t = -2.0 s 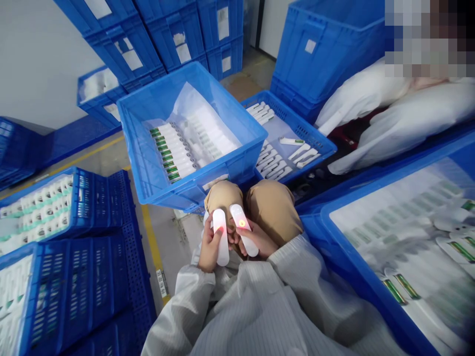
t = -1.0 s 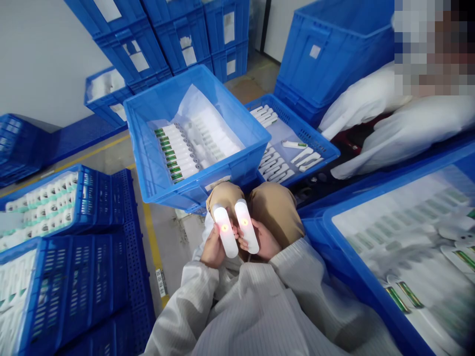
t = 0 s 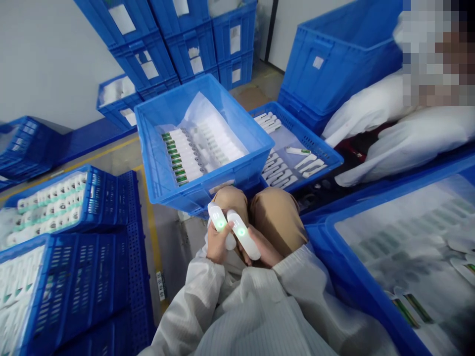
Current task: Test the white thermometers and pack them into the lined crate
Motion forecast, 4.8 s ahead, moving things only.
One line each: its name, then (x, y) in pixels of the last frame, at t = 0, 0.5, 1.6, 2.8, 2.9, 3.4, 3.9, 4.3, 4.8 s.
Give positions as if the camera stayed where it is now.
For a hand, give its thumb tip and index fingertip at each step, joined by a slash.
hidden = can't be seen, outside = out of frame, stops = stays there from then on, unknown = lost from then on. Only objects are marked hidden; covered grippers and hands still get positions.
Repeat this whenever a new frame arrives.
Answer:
white thermometer: (221, 226) (215, 226) (228, 230) (230, 235) stops
white thermometer: (243, 235) (237, 230) (254, 217) (252, 234) (252, 235) (251, 235) (250, 235) stops
left hand: (232, 220)/(225, 212) (223, 217)/(218, 214) (229, 226)/(233, 219) (233, 229)/(221, 210) (232, 228)/(221, 210) stops
right hand: (246, 228)/(238, 236) (244, 236)/(246, 230) (253, 226)/(252, 214) (248, 225)/(244, 229) (248, 225)/(244, 229) (248, 226)/(243, 228) (246, 225)/(241, 228) (243, 225)/(239, 230) (242, 225)/(238, 227)

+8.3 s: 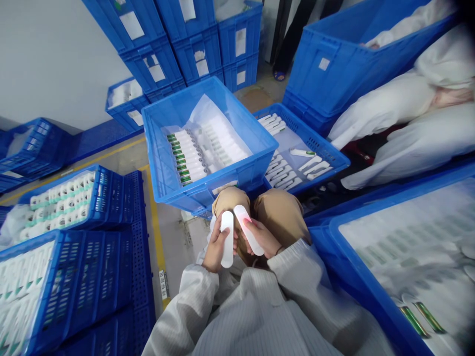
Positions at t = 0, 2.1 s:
white thermometer: (249, 230) (281, 259)
right hand: (241, 218)/(241, 227) (276, 277)/(257, 257)

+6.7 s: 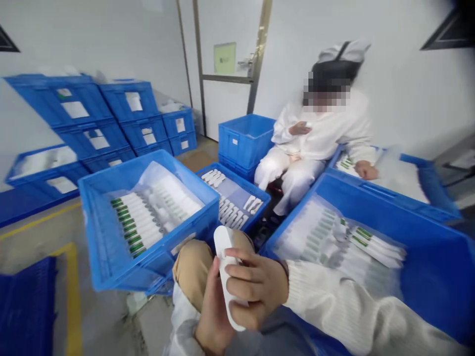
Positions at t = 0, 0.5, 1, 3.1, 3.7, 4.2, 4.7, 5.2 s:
white thermometer: hidden (187, 267) hidden (205, 318) (208, 316) (193, 286) (199, 283) (199, 287)
white thermometer: (231, 278) (208, 280) (223, 274) (222, 270) (221, 284) (220, 299) (215, 321) (228, 270)
right hand: (231, 301)/(232, 310) (206, 270)/(203, 251) (220, 263)/(213, 262) (217, 260)/(208, 270) unknown

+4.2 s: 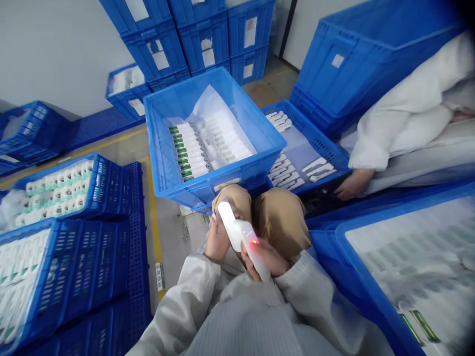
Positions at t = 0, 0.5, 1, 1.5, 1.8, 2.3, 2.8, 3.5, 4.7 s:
white thermometer: (230, 225) (236, 225) (236, 229) (238, 230) (239, 230) (240, 230) (232, 228) (231, 223) (240, 231)
white thermometer: (255, 249) (244, 260) (271, 229) (266, 229) (265, 229) (265, 230) (253, 236) (252, 222) (263, 225)
left hand: (211, 212)/(227, 205) (213, 211)/(236, 207) (228, 212)/(240, 212) (231, 219)/(242, 210) (231, 220)/(242, 209) (234, 222)/(243, 210) (243, 223)/(234, 205) (223, 213)/(233, 208) (248, 231)/(249, 228)
right hand: (250, 241)/(246, 255) (235, 261)/(233, 258) (276, 223)/(258, 213) (271, 222)/(256, 210) (269, 221)/(255, 211) (267, 220)/(253, 218) (254, 233)/(251, 235) (256, 234)/(258, 221) (258, 229)/(258, 221)

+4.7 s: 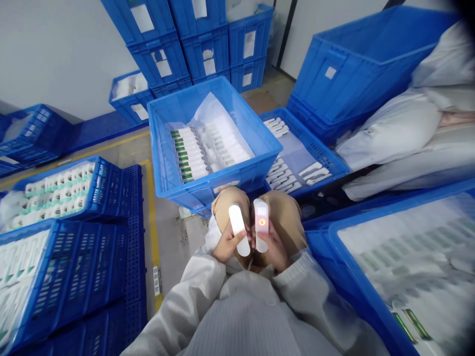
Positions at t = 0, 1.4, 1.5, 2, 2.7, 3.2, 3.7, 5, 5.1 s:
white thermometer: (239, 230) (243, 233) (243, 233) (243, 234) (223, 237) (224, 238) (222, 237) (231, 238) (231, 238)
white thermometer: (261, 225) (258, 232) (258, 232) (258, 232) (253, 232) (251, 235) (252, 233) (248, 235) (248, 235)
left hand: (247, 231)/(247, 228) (252, 232)/(248, 216) (250, 230)/(247, 216) (247, 228)/(235, 209) (226, 227)/(218, 211) (226, 228)/(219, 211) (225, 225)/(219, 211) (235, 228)/(225, 211) (235, 228)/(224, 211)
right hand: (256, 229)/(256, 222) (253, 228)/(252, 220) (253, 228)/(252, 220) (256, 225)/(252, 221) (251, 224)/(243, 225) (249, 226)/(242, 228) (250, 226)/(242, 227) (243, 228)/(240, 227) (244, 227)/(240, 226)

